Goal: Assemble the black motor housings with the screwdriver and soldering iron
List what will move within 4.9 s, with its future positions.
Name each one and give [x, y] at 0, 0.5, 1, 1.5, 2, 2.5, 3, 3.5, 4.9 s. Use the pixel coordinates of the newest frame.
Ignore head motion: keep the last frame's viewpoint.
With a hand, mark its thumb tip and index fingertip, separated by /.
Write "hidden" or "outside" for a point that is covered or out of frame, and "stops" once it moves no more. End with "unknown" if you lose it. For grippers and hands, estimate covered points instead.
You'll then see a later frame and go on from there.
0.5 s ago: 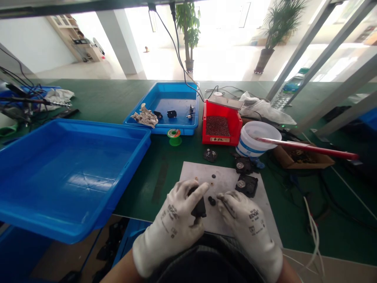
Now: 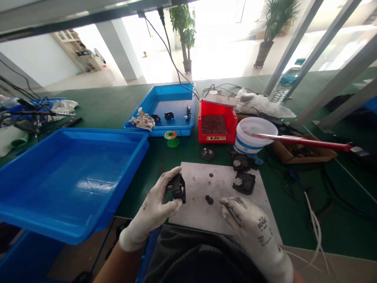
black motor housing: [178, 189] [176, 194] [187, 184] [196, 184] [189, 189] [192, 199] [173, 197] [175, 200] [185, 216]
metal tweezers: [233, 214] [226, 214] [230, 218] [234, 219] [234, 222] [233, 224] [219, 206] [215, 202] [213, 231]
left hand: [179, 199]/[180, 169] [177, 207]/[181, 176] [182, 197]/[194, 166] [191, 195]/[202, 171] [186, 200]/[197, 178] [188, 210]/[198, 186] [164, 208]/[171, 181] [169, 213]/[173, 183] [189, 224]/[177, 197]
right hand: [226, 205]/[220, 204] [220, 205]/[214, 204] [225, 208]/[218, 206] [228, 211]/[221, 208] [228, 213]/[221, 210] [228, 213]/[220, 211] [216, 199]/[213, 200] [213, 195]/[213, 200] [204, 218]/[195, 213]

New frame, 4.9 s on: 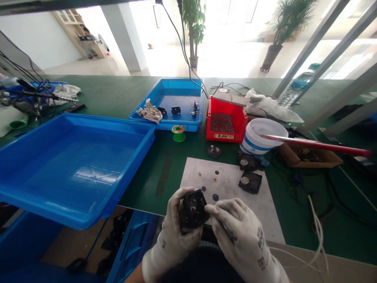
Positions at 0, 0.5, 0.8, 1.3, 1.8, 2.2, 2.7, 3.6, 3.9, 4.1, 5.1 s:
black motor housing: [193, 210] [192, 211] [191, 217] [182, 198] [182, 199] [183, 200] [187, 205] [188, 218] stops
metal tweezers: [224, 226] hidden hidden hidden hidden hidden [205, 208] hidden hidden hidden [221, 219]
small black gear: [203, 189] [203, 189] [203, 189] [203, 189] [208, 197] [208, 194] hidden hidden hidden hidden hidden
small black gear: [216, 197] [216, 197] [216, 197] [216, 197] [216, 197] [216, 197] [216, 197] [216, 197] [216, 194] [215, 198] [205, 212]
left hand: [196, 218]/[187, 191] [198, 217]/[191, 193] [198, 225]/[190, 201] [187, 207]/[176, 184] [185, 208]/[174, 184] [186, 208]/[176, 185] [191, 212]/[183, 188] [189, 227]/[182, 200] [190, 227]/[184, 200] [190, 226]/[183, 199] [192, 227]/[186, 197]
right hand: [214, 213]/[205, 207] [216, 218]/[201, 210] [203, 220]/[193, 216] [212, 188]/[207, 187] [210, 202]/[209, 200] [208, 193]/[208, 198] [199, 200]/[195, 201] [221, 199]/[218, 196] [219, 199]/[218, 195] [219, 204]/[218, 202] [209, 212]/[205, 206]

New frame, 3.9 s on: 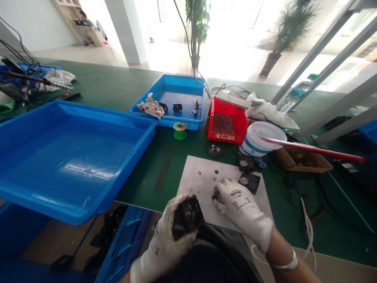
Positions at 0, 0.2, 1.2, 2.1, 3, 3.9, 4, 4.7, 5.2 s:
black motor housing: [188, 216] [188, 216] [189, 213] [198, 212] [193, 226] [183, 212] [183, 212] [190, 225] [189, 226]
small black gear: [216, 193] [216, 196] [208, 210] hidden hidden hidden hidden hidden hidden
left hand: [189, 225]/[184, 197] [189, 224]/[184, 197] [192, 224]/[187, 194] [198, 224]/[201, 191] [195, 247]/[190, 208] [187, 225]/[179, 194] [187, 225]/[178, 194] [190, 235]/[187, 207] [194, 239]/[189, 206]
right hand: [217, 198]/[217, 194] [217, 203]/[217, 200] [209, 210]/[205, 204] [201, 214]/[203, 203] [199, 232]/[203, 188] [193, 189]/[195, 193] [195, 189]/[195, 192] [201, 213]/[200, 217] [204, 212]/[202, 218]

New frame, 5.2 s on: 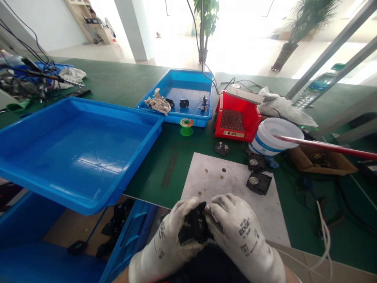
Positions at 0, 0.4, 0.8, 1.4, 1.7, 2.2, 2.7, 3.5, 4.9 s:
black motor housing: [195, 223] [187, 211] [186, 211] [191, 211] [193, 214] [197, 215] [199, 217] [201, 209] [194, 204]
left hand: [200, 236]/[196, 203] [191, 223]/[183, 194] [189, 222]/[182, 193] [195, 222]/[187, 193] [199, 225]/[191, 196] [198, 225]/[195, 200] [201, 227]/[197, 200] [202, 215]/[202, 198] [194, 215]/[198, 217]
right hand: [211, 211]/[209, 217] [208, 193]/[206, 194] [204, 192]/[204, 195] [204, 201]/[199, 202] [208, 201]/[203, 204] [211, 203]/[209, 209] [212, 207]/[205, 204] [217, 196]/[209, 193] [218, 195]/[215, 186]

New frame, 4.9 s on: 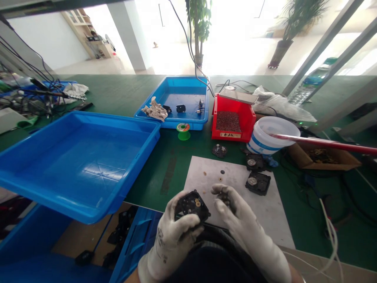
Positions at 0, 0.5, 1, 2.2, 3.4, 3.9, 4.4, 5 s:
black motor housing: [192, 208] [187, 204] [183, 200] [201, 217] [203, 222] [203, 219] [201, 214] [201, 210]
metal tweezers: [227, 204] hidden hidden hidden [219, 217] hidden hidden hidden
left hand: [193, 220]/[195, 222] [188, 213]/[182, 194] [185, 207]/[178, 190] [207, 225]/[211, 208] [201, 224]/[200, 204] [205, 225]/[197, 201] [206, 220]/[201, 197] [202, 222]/[206, 220]
right hand: [216, 197]/[213, 189] [207, 192]/[206, 194] [209, 187]/[207, 192] [215, 205]/[210, 207] [211, 203]/[210, 211] [223, 205]/[212, 195] [215, 205]/[209, 189] [214, 201]/[206, 190]

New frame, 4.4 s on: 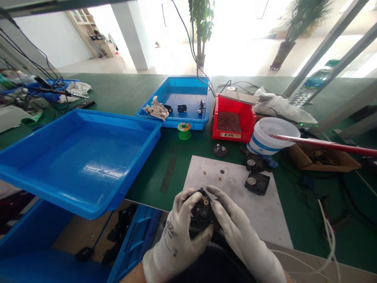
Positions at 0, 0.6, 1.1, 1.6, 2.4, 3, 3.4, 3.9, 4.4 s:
black motor housing: [201, 211] [200, 209] [203, 200] [200, 144] [196, 143] [202, 169] [216, 197] [223, 209] [223, 225]
black housing cover with metal parts: [200, 111] [200, 111] [200, 111] [200, 111] [204, 133] [209, 170] [222, 196] [228, 208] [226, 224]
left hand: [206, 218]/[201, 195] [202, 220]/[205, 218] [206, 212]/[201, 193] [209, 153]/[188, 127] [197, 148]/[182, 128] [198, 185]/[215, 151] [212, 222]/[232, 176] [220, 248]/[246, 191] [217, 268]/[247, 204]
right hand: [215, 203]/[209, 187] [214, 199]/[206, 189] [216, 193]/[208, 186] [236, 84]/[228, 93] unknown

